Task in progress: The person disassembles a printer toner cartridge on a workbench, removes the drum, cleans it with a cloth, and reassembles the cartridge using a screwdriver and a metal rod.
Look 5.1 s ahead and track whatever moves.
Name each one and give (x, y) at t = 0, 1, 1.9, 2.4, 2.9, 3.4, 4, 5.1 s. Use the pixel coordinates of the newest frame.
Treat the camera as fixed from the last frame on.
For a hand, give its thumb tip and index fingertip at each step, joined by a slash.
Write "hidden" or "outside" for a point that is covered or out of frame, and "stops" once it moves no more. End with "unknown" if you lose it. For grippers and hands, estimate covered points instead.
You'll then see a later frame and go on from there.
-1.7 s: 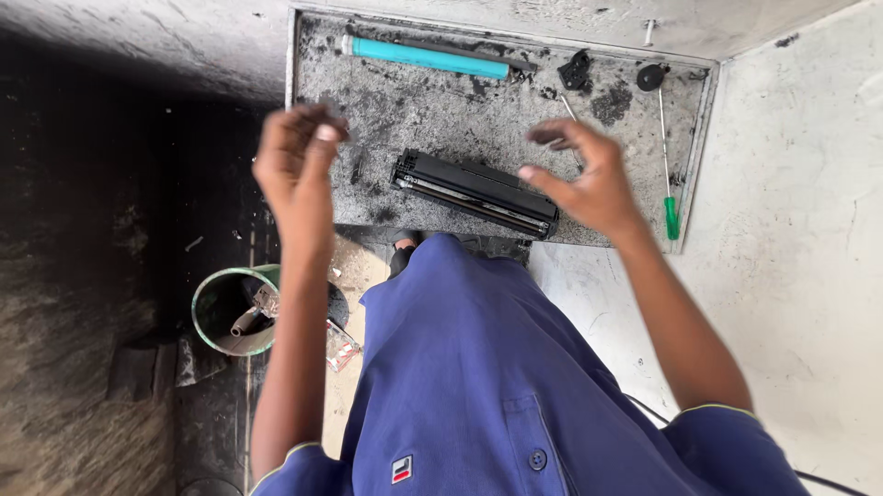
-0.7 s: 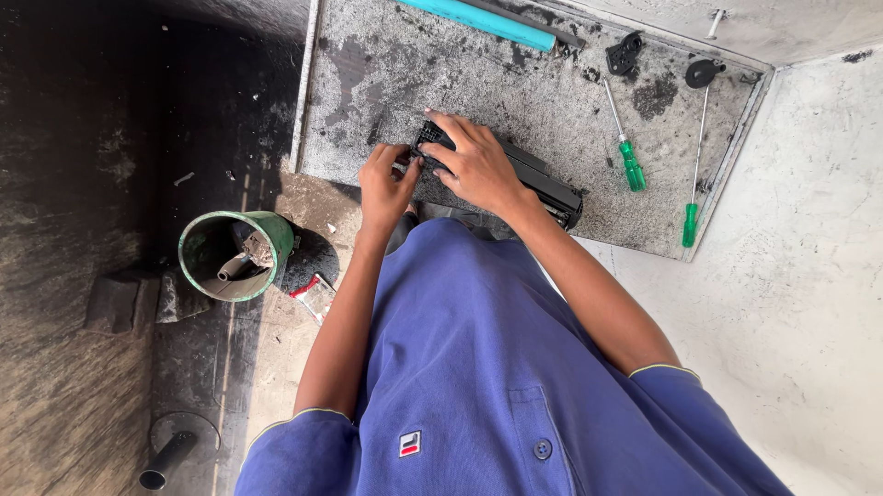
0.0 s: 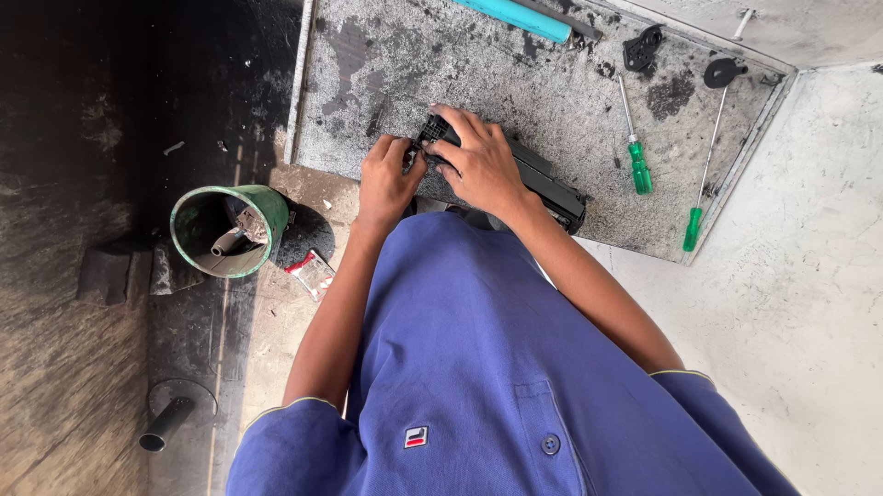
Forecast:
black toner cartridge: (502, 175) (498, 172) (486, 168) (536, 184) (625, 283) (633, 334) outside outside
left hand: (420, 156)/(410, 144) (409, 158)/(405, 143) (404, 159)/(398, 133) (465, 206)/(430, 135) (510, 331)/(457, 244) (492, 439)/(444, 352) outside outside
right hand: (441, 170)/(433, 151) (440, 168)/(426, 145) (469, 198)/(479, 127) (525, 221)/(521, 115) (628, 361)/(605, 204) (658, 412)/(649, 286) outside/(672, 421) outside/(685, 413)

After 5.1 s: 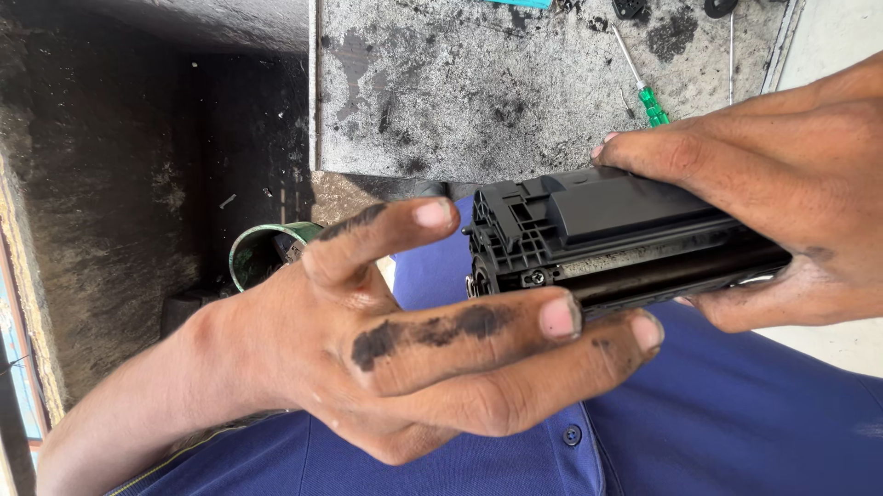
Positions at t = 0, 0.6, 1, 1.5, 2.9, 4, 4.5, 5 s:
black toner cartridge: (635, 241) (640, 234) (626, 232) (611, 213) (539, 147) (529, 148) (531, 139) (529, 132)
left hand: (476, 342)/(555, 343) (462, 368)/(518, 358) (484, 324)/(547, 319) (468, 287)/(515, 266) (454, 139)/(428, 116) (435, 129)/(426, 138) (434, 124)/(428, 142) (450, 136)/(422, 139)
right hand: (699, 275)/(609, 156) (698, 263)/(624, 146) (694, 258)/(608, 163) (660, 247)/(603, 141) (518, 178)/(530, 96) (510, 176)/(515, 96) (509, 167)/(515, 87) (518, 164)/(525, 85)

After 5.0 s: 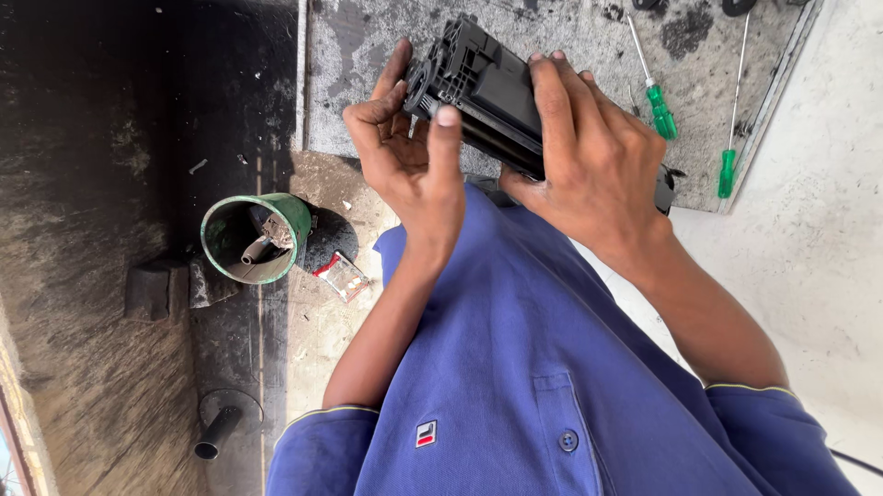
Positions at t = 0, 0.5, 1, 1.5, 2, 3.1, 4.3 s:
black toner cartridge: (538, 117) (538, 113) (500, 104) (501, 113) (495, 121) (498, 118) (481, 111)
left hand: (440, 116)/(404, 117) (420, 89)/(408, 110) (405, 98)/(404, 89) (413, 113)/(407, 103) (414, 114)/(409, 107) (418, 121)/(417, 110) (427, 118)/(402, 107)
right hand: (519, 145)/(540, 56) (513, 136)/(529, 47) (479, 137)/(484, 60) (482, 142)/(478, 69) (439, 131)/(420, 109) (424, 117)/(438, 66) (420, 112)/(424, 68)

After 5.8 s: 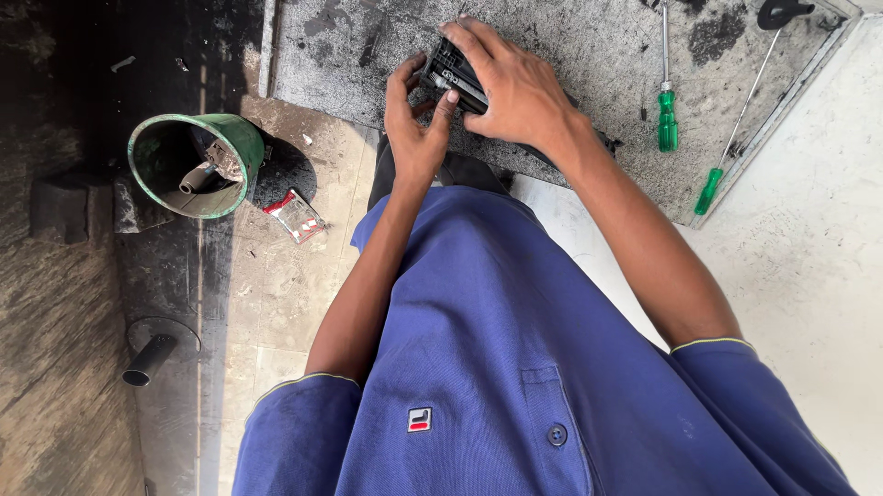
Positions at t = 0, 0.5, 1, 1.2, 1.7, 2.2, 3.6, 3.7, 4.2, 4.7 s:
black toner cartridge: (517, 103) (521, 104) (523, 102) (519, 103) (518, 99) (519, 102) (529, 106) (534, 108) (546, 130) (545, 130)
left hand: (456, 94)/(422, 59) (458, 97)/(432, 64) (460, 89)/(434, 57) (456, 86)/(431, 57) (452, 80)/(426, 51) (450, 81)/(425, 59) (431, 89)/(427, 68) (426, 92)/(420, 59) (554, 165)/(606, 93) (551, 146)/(558, 89)
right hand: (475, 120)/(452, 27) (469, 112)/(474, 24) (471, 105)/(474, 12) (469, 106)/(473, 12) (463, 101)/(471, 30) (470, 111)/(463, 56) (478, 117)/(457, 67) (492, 130)/(483, 72) (626, 230)/(658, 218) (574, 216)/(578, 202)

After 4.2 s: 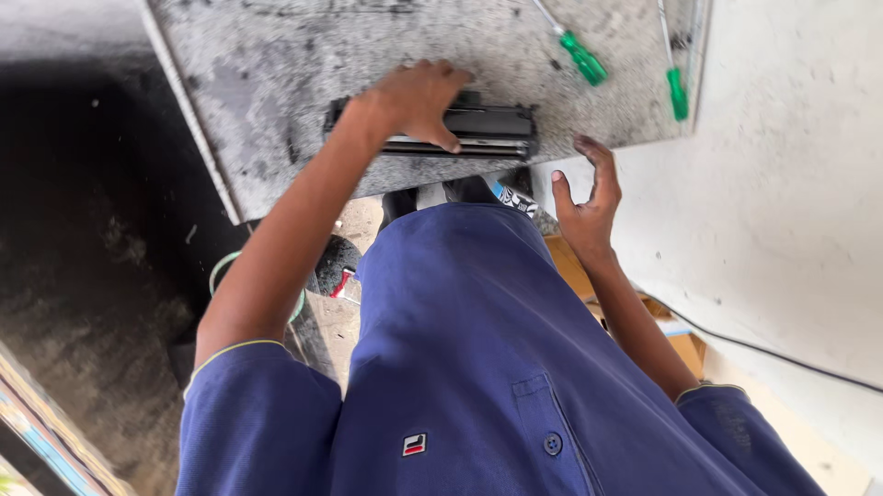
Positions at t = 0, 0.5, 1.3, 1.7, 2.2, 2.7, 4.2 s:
black toner cartridge: (433, 130) (437, 129) (402, 146) stops
small spring with thin wire hook: (552, 61) (552, 61) (552, 61) (552, 61) (543, 49) (538, 75) (503, 116)
left hand: (455, 154)/(468, 68) (445, 140)/(431, 90) (382, 143)/(362, 165) (476, 165)/(453, 101) (482, 161)/(468, 100) (484, 161)/(469, 102) (480, 168)/(467, 104)
right hand: (558, 174)/(577, 148) (516, 185)/(516, 169) (461, 168)/(491, 97) (470, 171)/(494, 100) (552, 64)/(558, 51) (544, 88)/(546, 83) (508, 106)/(519, 111)

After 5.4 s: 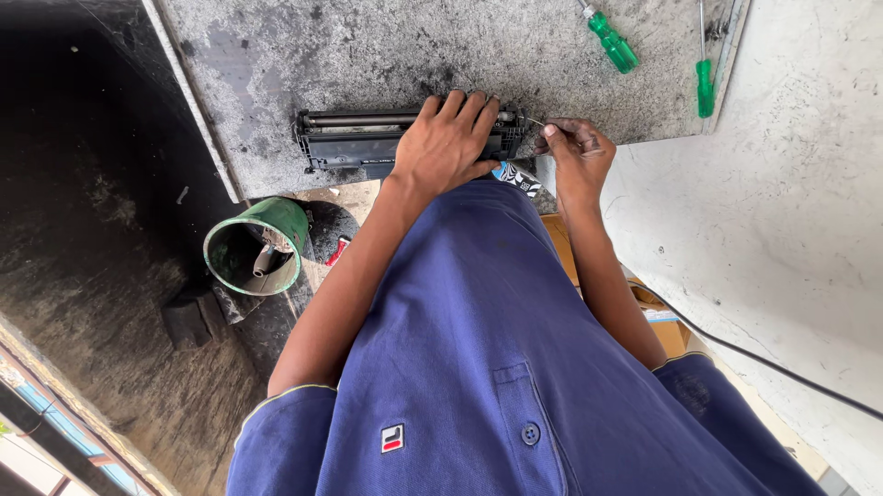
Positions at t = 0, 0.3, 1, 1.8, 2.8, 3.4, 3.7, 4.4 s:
black toner cartridge: (410, 141) (413, 139) (409, 137) (410, 139) (411, 143) (411, 140) (423, 140) (428, 140)
small spring with thin wire hook: (537, 123) (534, 123) (531, 122) (530, 126) (566, 72) (566, 72) (566, 72) outside
left hand: (496, 170)/(493, 97) (495, 170)/(496, 100) (491, 166)/(511, 120) (500, 132)/(511, 92) (495, 127)/(510, 96) (488, 126)/(485, 108) (519, 82)/(511, 63) outside
right hand: (548, 129)/(551, 126) (545, 129)/(547, 124) (541, 120)/(541, 116) (539, 128)/(539, 123) (510, 131)/(522, 113) (510, 131)/(518, 113) (515, 131)/(523, 113) (518, 123)/(523, 106)

